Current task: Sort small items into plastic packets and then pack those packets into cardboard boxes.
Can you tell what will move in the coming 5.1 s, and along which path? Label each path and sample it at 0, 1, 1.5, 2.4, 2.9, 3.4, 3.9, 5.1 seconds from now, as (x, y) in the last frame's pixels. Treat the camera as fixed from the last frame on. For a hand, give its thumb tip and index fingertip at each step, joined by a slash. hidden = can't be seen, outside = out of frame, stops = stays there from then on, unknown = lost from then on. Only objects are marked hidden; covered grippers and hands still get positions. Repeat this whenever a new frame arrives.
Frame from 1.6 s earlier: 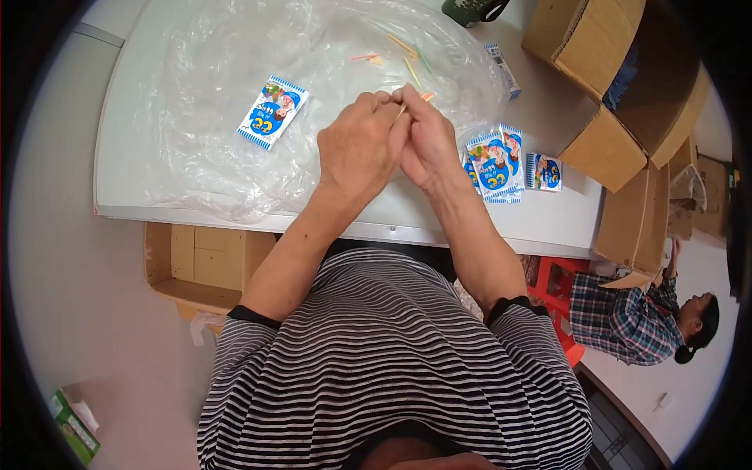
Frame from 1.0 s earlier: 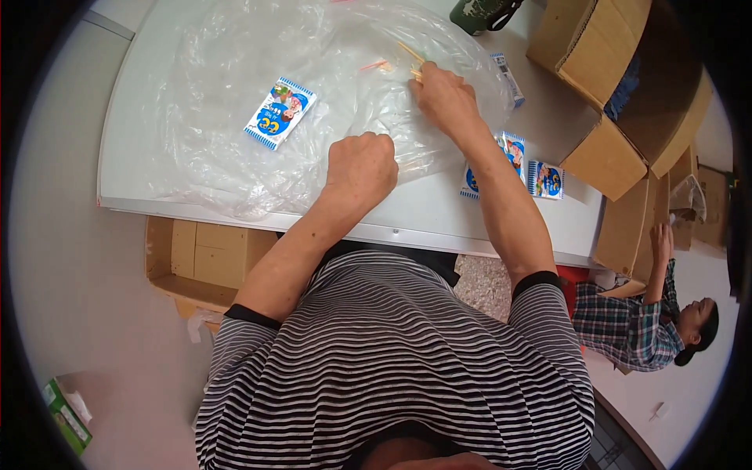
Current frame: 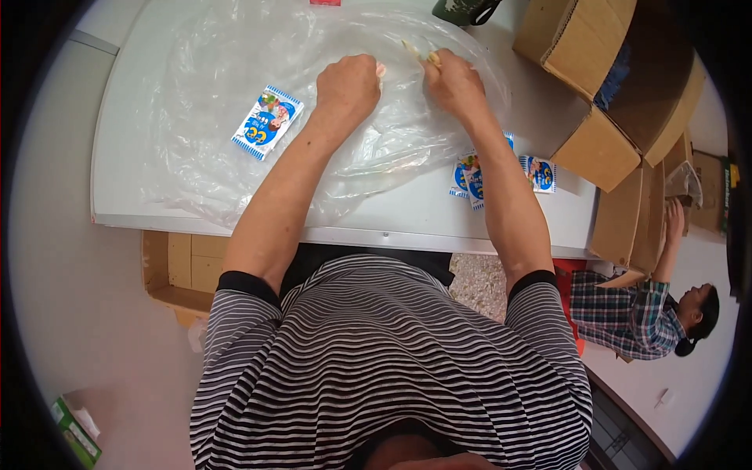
bundle of colored candy sticks: (434, 59) (442, 39) (388, 34) (400, 50) (375, 58) (384, 73) (386, 81) (386, 90)
pink candy stick: (380, 70) (370, 69) (364, 69) (317, 51) (322, 64) hidden hidden hidden
yellow candy stick: (411, 51) (385, 37) (385, 37) (385, 37) (371, 77) hidden hidden hidden
left hand: (381, 73)/(368, 76) (360, 75)/(349, 80) (362, 71)/(353, 83) (318, 51)/(327, 61) (313, 71)/(323, 75) (374, 75)/(370, 78) (299, 101)/(291, 92) (267, 111)/(262, 114)
right hand: (426, 62)/(435, 62) (422, 40)/(430, 53) (394, 39)/(395, 37) (382, 58)/(394, 56) (365, 69)/(375, 82) (369, 59)/(361, 81) (371, 76)/(374, 84) (370, 91)/(369, 89)

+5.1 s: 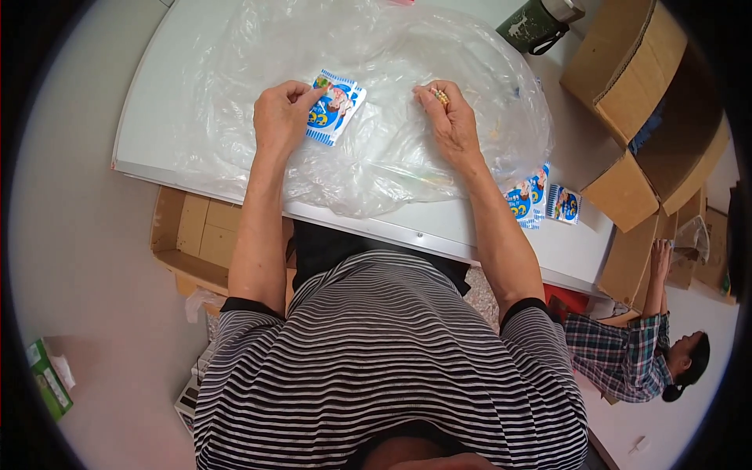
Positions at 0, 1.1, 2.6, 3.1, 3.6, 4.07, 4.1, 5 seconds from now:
bundle of colored candy sticks: (439, 96) (469, 94) (424, 115) hidden hidden hidden hidden hidden
blue and white candy packet: (331, 108) (396, 112) (436, 133) (558, 193) (550, 203) (538, 203) (539, 203) hidden
stack of blue candy packets: (528, 197) (528, 197) (528, 197) (528, 197) (528, 197) (535, 197) (535, 198) (552, 204)
left hand: (318, 92)/(311, 94) (394, 113)/(392, 120) (424, 143)/(420, 115) (453, 187)/(457, 165) (477, 187)/(481, 166) (505, 215)/(479, 195) (506, 215)/(481, 194) (511, 210)/(511, 176)
right hand: (425, 94)/(423, 92) (495, 69)/(479, 68) (450, 146)/(454, 125) (558, 188)/(562, 183) (555, 191)/(554, 191) (535, 189)/(544, 190) (536, 190)/(548, 192) (517, 209)/(536, 194)

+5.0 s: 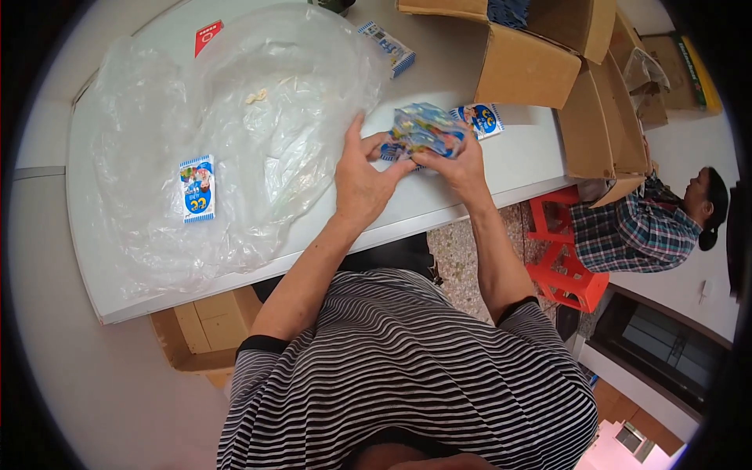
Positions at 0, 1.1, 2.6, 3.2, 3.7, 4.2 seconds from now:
stack of blue candy packets: (424, 132) (441, 140) outside outside outside hidden
left hand: (406, 162)/(386, 131) (410, 169)/(408, 130) (463, 136)/(461, 92) (367, 172)/(361, 149) (365, 168)/(359, 147) (294, 169)/(284, 156)
right hand: (413, 156)/(428, 128) (422, 169)/(423, 130) outside outside outside outside

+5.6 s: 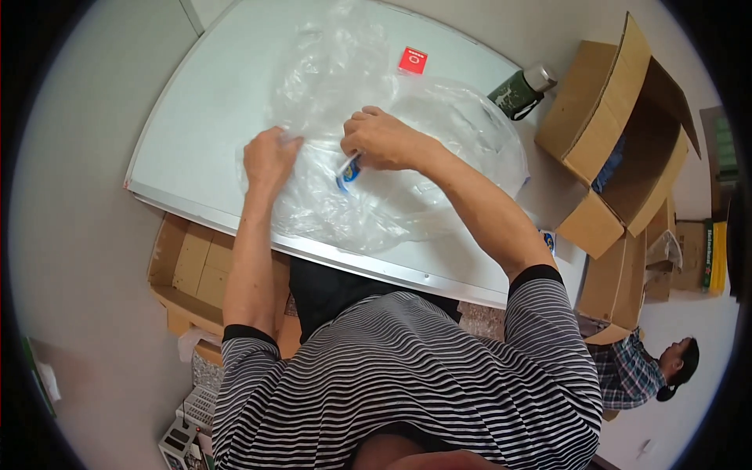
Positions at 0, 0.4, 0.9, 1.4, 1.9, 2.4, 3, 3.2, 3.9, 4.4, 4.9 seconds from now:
blue and white candy packet: (349, 172) (493, 130) (462, 179) (473, 186) stops
large clear plastic bag: (370, 153) (319, 146) (335, 136) (306, 134) (319, 141) (323, 156) (336, 144) (293, 139) (335, 167) (309, 226) (275, 267)
left hand: (304, 144)/(283, 141) (211, 122)/(199, 106) (322, 184)/(314, 149) (355, 220)/(358, 207) (315, 175)/(310, 163) (322, 194)/(317, 173) (346, 198)/(321, 143) (289, 161)/(276, 135) (320, 228)/(290, 212) (301, 287)/(250, 272) (252, 293)/(247, 284)
right hand: (366, 158)/(357, 151) (492, 134)/(492, 127) (455, 183)/(469, 136) (316, 134)/(306, 110) (346, 108)/(339, 91) (328, 180)/(316, 152) (316, 167)/(306, 142) (354, 181)/(356, 101) (322, 152)/(300, 156) (276, 234)/(269, 230) (258, 316)/(253, 282)

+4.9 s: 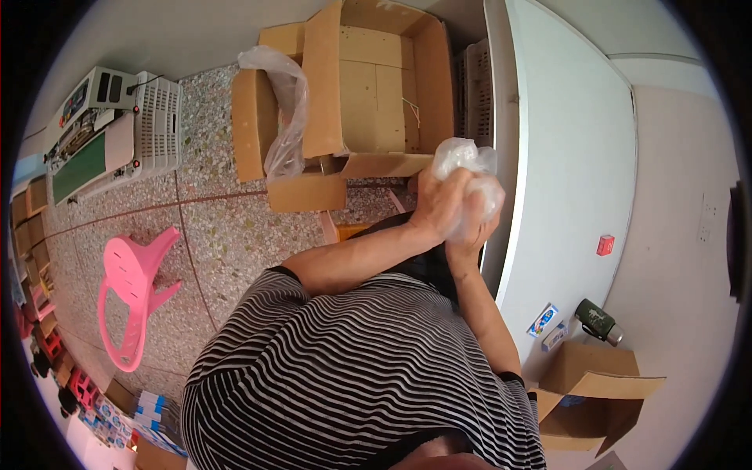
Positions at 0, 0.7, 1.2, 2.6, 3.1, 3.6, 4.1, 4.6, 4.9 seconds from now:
large clear plastic bag: (468, 182) (489, 161) (483, 172) (380, 143) (417, 157) (489, 199) (515, 195) (641, 114) (639, 103)
left hand: (470, 180)/(472, 168) (495, 198)/(490, 166) (477, 165)/(482, 167) (418, 167)/(414, 141) (456, 156)/(457, 154) (547, 213)/(544, 220) (545, 176)/(553, 182) (413, 106)/(388, 84) (338, 103)/(308, 96)
right hand: (460, 198)/(475, 175) (498, 165)/(474, 154) (510, 172)/(494, 165) (433, 177)/(399, 177) (483, 263)/(516, 227) (548, 219)/(560, 220) (536, 217)/(577, 196) (644, 142)/(671, 145) (559, 167)/(575, 149)

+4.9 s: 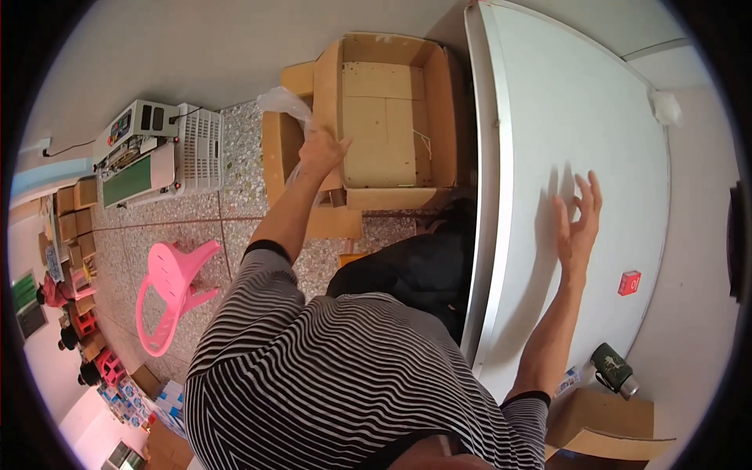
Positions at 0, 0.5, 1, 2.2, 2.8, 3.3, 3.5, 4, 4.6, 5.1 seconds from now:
empty shallow cardboard box: (388, 121) (387, 118) (348, 119) (407, 119) stops
small cardboard box with open flaps: (300, 159) (300, 159) (300, 159) (300, 159) (300, 159) (300, 159) (300, 159) (311, 148) (306, 151) (306, 162)
translucent plastic liner bag: (294, 120) (294, 120) (294, 120) (294, 120) (297, 137) (272, 136) (268, 138) (284, 140) (259, 145) (330, 157)
left hand: (345, 139)/(319, 133) (335, 134)/(325, 133) (259, 144)/(257, 144) (356, 138)/(348, 133) (321, 182)/(295, 158) (252, 117)/(260, 117) (259, 118)/(261, 117) (336, 161)/(329, 160) (311, 176)/(304, 184) (331, 169)/(321, 164)
right hand: (560, 196)/(578, 174) (543, 209)/(550, 197) (543, 210)/(549, 199) (547, 212)/(552, 201) (550, 214)/(555, 203) (552, 214)/(557, 203) (551, 214)/(557, 203) (550, 212)/(555, 201) (549, 212)/(555, 202) (540, 213)/(549, 204)

